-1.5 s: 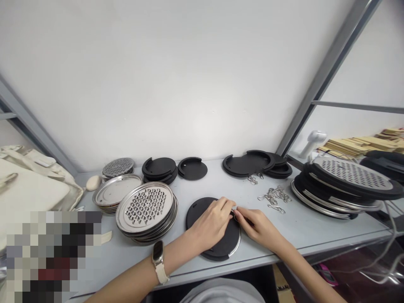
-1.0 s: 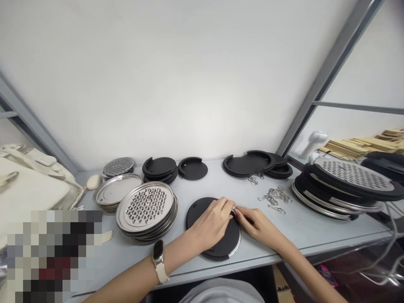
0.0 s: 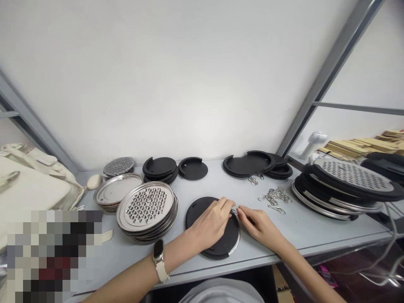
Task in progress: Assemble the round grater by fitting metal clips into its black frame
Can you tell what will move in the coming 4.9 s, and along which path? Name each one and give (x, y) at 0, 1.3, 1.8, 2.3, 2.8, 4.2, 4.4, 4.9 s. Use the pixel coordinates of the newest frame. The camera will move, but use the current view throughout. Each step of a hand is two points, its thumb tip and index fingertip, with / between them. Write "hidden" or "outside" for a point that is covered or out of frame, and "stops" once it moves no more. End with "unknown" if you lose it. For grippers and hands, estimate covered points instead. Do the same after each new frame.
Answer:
right hand: (238, 213)/(245, 225) (234, 213)/(238, 222) stops

